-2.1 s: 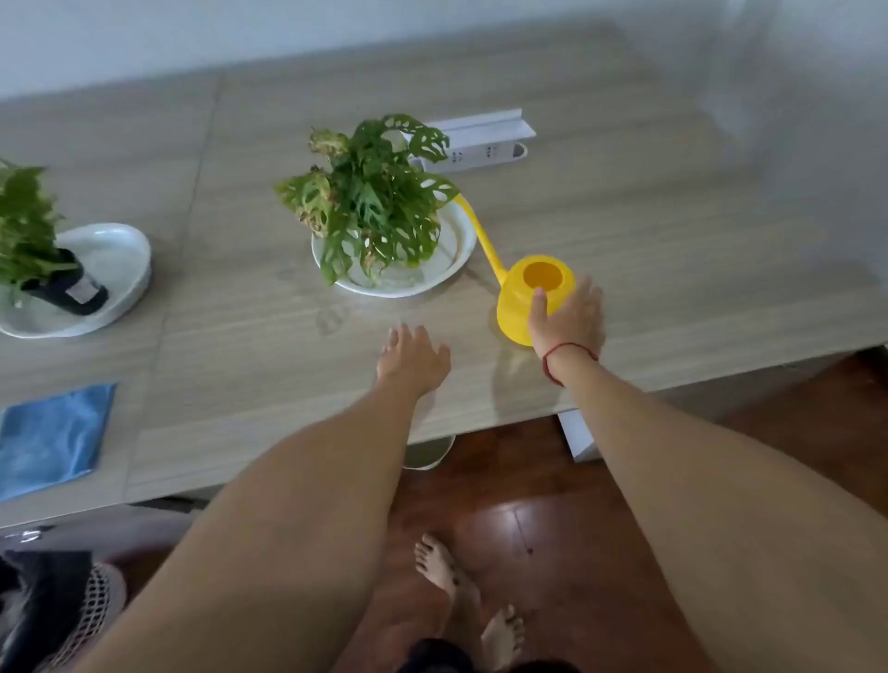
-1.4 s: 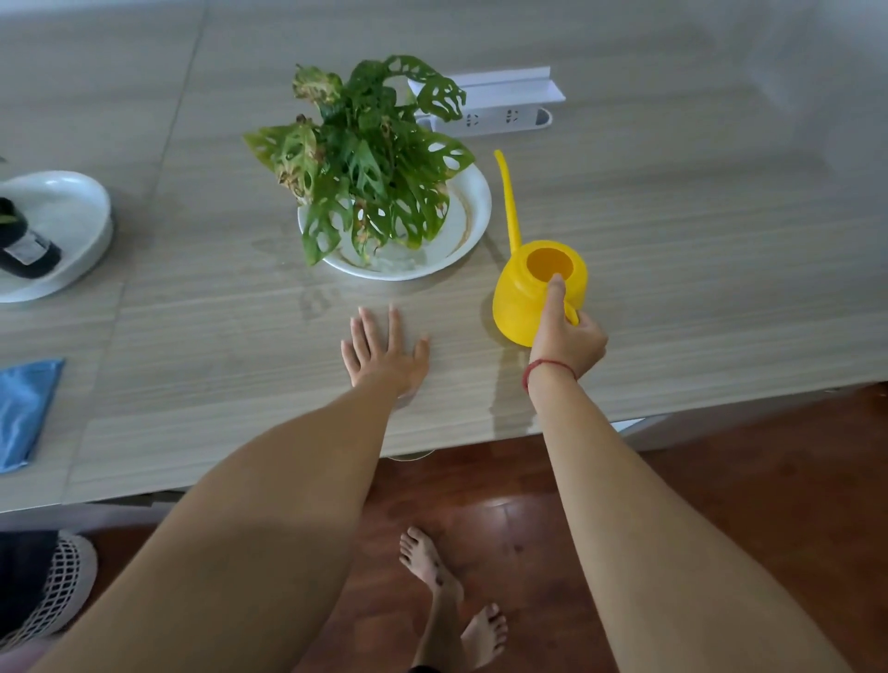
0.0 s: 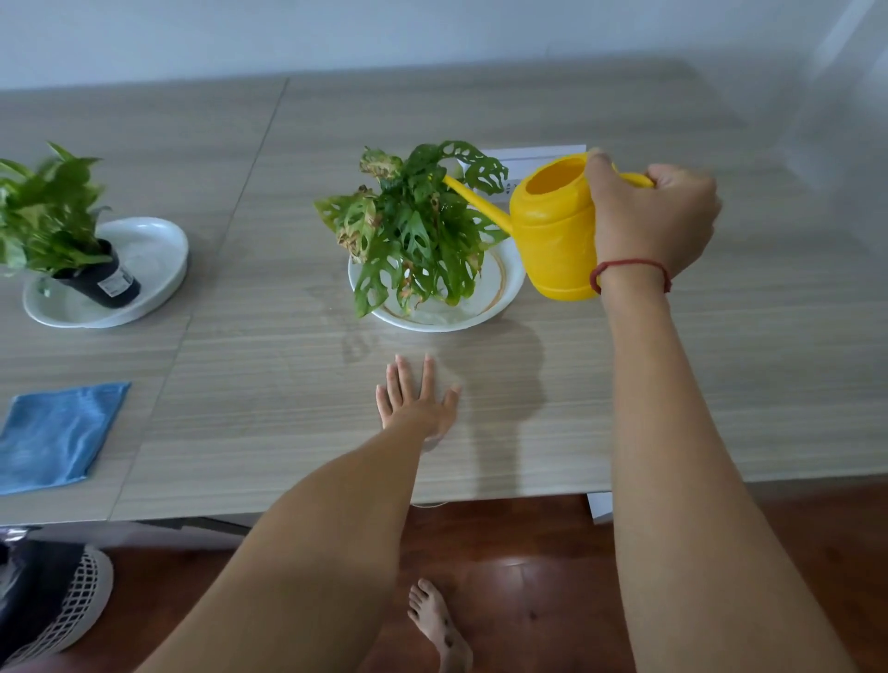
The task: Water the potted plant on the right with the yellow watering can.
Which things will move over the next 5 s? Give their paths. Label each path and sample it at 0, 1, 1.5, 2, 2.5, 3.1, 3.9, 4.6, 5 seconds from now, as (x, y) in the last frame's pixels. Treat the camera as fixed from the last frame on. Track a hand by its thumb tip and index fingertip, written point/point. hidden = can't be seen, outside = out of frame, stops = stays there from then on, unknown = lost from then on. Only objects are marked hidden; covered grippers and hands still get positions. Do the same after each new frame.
yellow watering can: (558, 230) (563, 208) (586, 201) (565, 157) (574, 186) (564, 210) (579, 216) (568, 216) (587, 210)
right hand: (603, 153)/(637, 220) (605, 120)/(655, 187) (639, 110)/(681, 175) (626, 52)/(674, 126) (625, 89)/(680, 155) (610, 117)/(662, 182) (628, 121)/(679, 188) (616, 124)/(661, 193) (640, 116)/(685, 187)

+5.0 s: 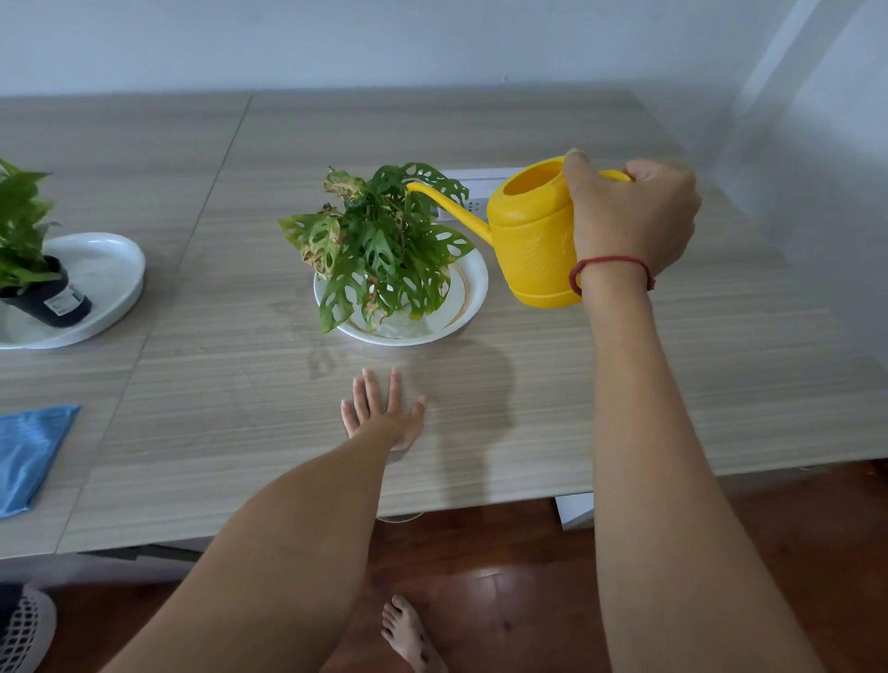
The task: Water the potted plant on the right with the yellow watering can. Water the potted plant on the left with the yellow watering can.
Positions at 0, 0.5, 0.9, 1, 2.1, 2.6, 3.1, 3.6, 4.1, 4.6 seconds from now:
yellow watering can: (536, 233) (535, 237) (521, 225) (509, 227) (502, 273) (343, 223) (46, 203) (55, 213) (46, 188) (23, 153)
left hand: (423, 397)/(393, 371) (423, 398)/(393, 372) (424, 398)/(394, 370) (423, 398)/(393, 372) (423, 396)/(393, 369) (329, 357)/(305, 359) (138, 355)/(109, 359) (156, 362)/(125, 357) stops
right hand: (577, 152)/(618, 215) (578, 156)/(620, 214) (562, 144)/(595, 208) (551, 145)/(583, 209) (571, 241)/(574, 282) (408, 149)/(421, 220) (104, 145)/(111, 174) (85, 158)/(118, 192) (28, 123)/(99, 161) outside/(66, 114)

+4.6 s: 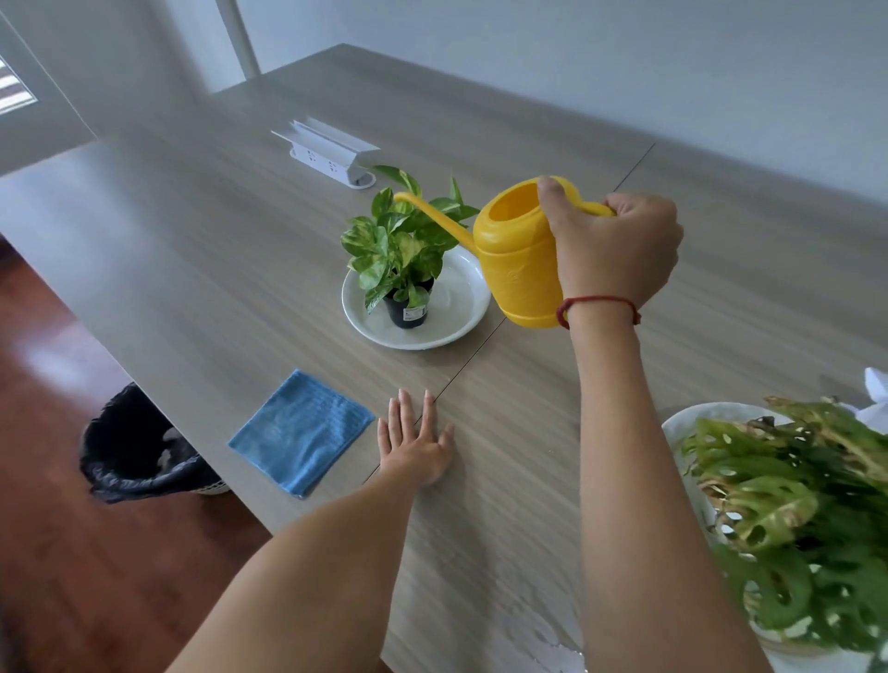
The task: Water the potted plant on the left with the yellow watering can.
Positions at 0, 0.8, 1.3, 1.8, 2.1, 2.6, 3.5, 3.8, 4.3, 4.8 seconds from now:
yellow watering can: (523, 255) (540, 247) (565, 248) (556, 255) (547, 242) (558, 259) (576, 258) (555, 245) (570, 268) (580, 278)
right hand: (550, 173)/(599, 240) (567, 155)/(619, 225) (595, 158)/(649, 222) (584, 162)/(643, 223) (573, 147)/(630, 206) (584, 167)/(644, 226) (601, 165)/(665, 222) (581, 150)/(651, 212) (596, 172)/(664, 232) (613, 180)/(676, 246)

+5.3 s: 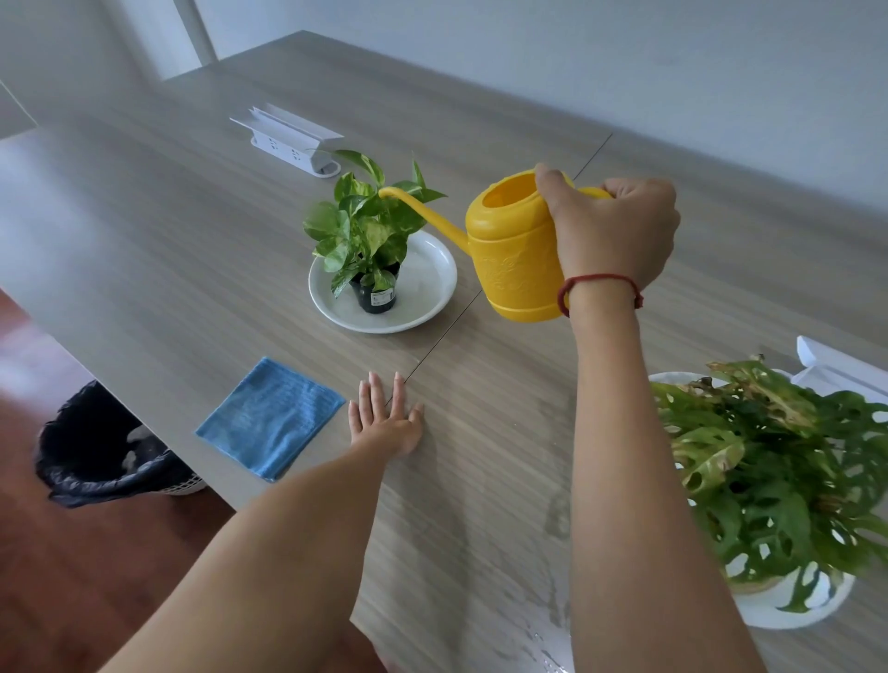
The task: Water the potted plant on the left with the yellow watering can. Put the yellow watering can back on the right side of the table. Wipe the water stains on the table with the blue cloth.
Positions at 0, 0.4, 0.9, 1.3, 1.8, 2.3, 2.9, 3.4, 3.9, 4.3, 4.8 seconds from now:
yellow watering can: (516, 248) (502, 239) (495, 239) (487, 249) (466, 304) (526, 330) outside outside outside outside outside
left hand: (419, 404)/(396, 375) (420, 404)/(397, 376) (420, 404)/(397, 375) (418, 404)/(396, 376) (417, 402)/(394, 373) (446, 403)/(430, 403) (662, 644)/(624, 604) outside/(705, 668) outside/(693, 663) (521, 611)/(518, 541) (239, 416)/(240, 380)
right hand: (545, 159)/(595, 219) (532, 152)/(578, 213) (524, 154)/(554, 207) (524, 176)/(555, 242) (506, 267)/(525, 334) (606, 355)/(606, 422) outside outside outside outside (327, 428)/(350, 422)

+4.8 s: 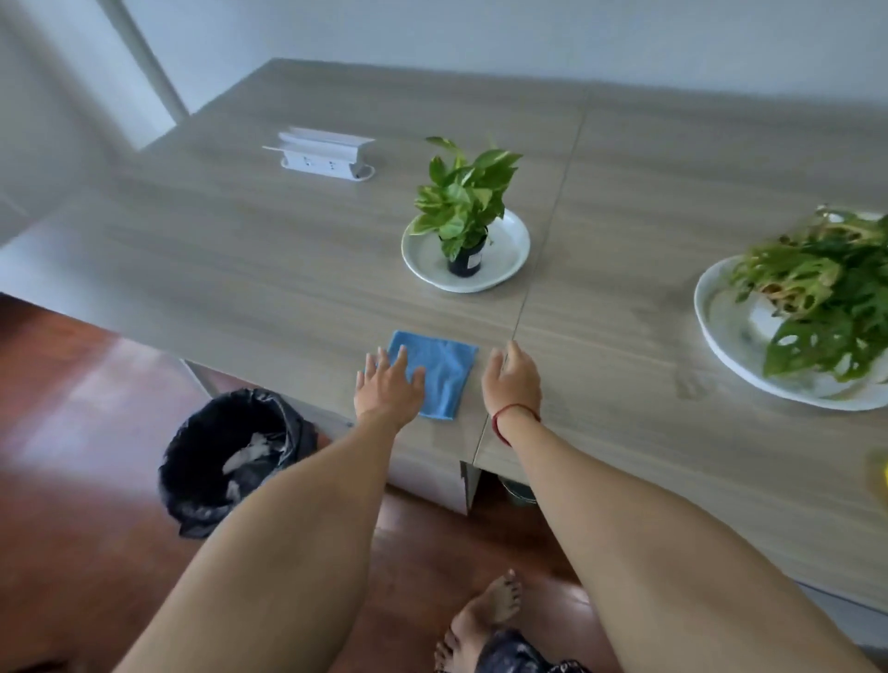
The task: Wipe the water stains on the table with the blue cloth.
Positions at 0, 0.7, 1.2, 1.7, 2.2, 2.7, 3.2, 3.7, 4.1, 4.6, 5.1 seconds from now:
blue cloth: (433, 373) (449, 373) (514, 372) (511, 345) (508, 342) (504, 346) (517, 394) (549, 367) (540, 353) (562, 369) (589, 404)
left hand: (418, 366)/(399, 344) (436, 385)/(429, 357) (470, 355)/(459, 331) (425, 330)/(419, 308) (422, 332)/(418, 309) (418, 336)/(418, 309) (426, 334)/(417, 311) (475, 341)/(474, 320) (471, 341)/(471, 320) (489, 335)/(488, 317) (514, 323)/(509, 305)
right hand: (499, 352)/(506, 348) (483, 381)/(480, 363) (505, 357)/(531, 341) (482, 337)/(495, 317) (478, 336)/(487, 312) (475, 340)/(482, 320) (481, 390)/(494, 366) (514, 357)/(530, 333) (498, 342)/(519, 317) (530, 348)/(544, 328) (556, 385)/(565, 366)

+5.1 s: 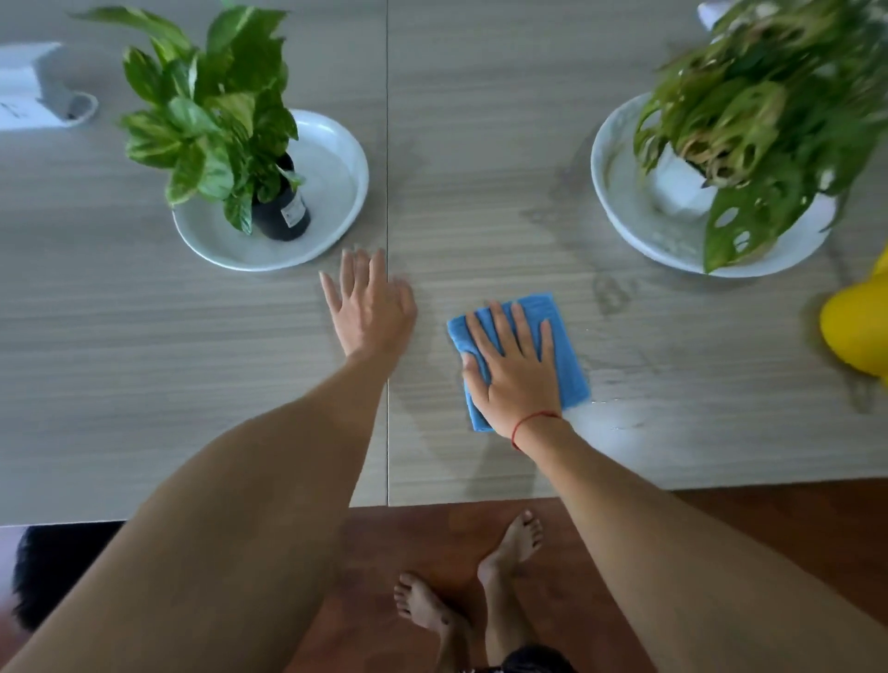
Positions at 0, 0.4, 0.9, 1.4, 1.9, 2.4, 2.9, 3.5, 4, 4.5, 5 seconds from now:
blue cloth: (518, 361) (515, 275) (557, 356) (524, 316) (688, 370) (635, 368) (766, 401) (693, 367) (560, 275) (607, 284) (583, 327)
left hand: (391, 284)/(376, 257) (408, 281)/(396, 252) (425, 296)/(409, 269) (428, 300)/(414, 271) (517, 328)/(502, 296) (518, 343)/(505, 308) (580, 355)/(568, 317) (523, 314)/(506, 291) (467, 274)/(451, 243) (467, 275)/(456, 244) (457, 269)/(432, 239)
right hand: (471, 355)/(475, 319) (471, 266)/(478, 233) (514, 351)/(515, 315) (479, 306)/(486, 267) (648, 349)/(657, 314) (590, 350)/(603, 311) (729, 380)/(732, 342) (655, 342)/(662, 307) (518, 266)/(519, 235) (568, 271)/(573, 240) (542, 324)/(533, 295)

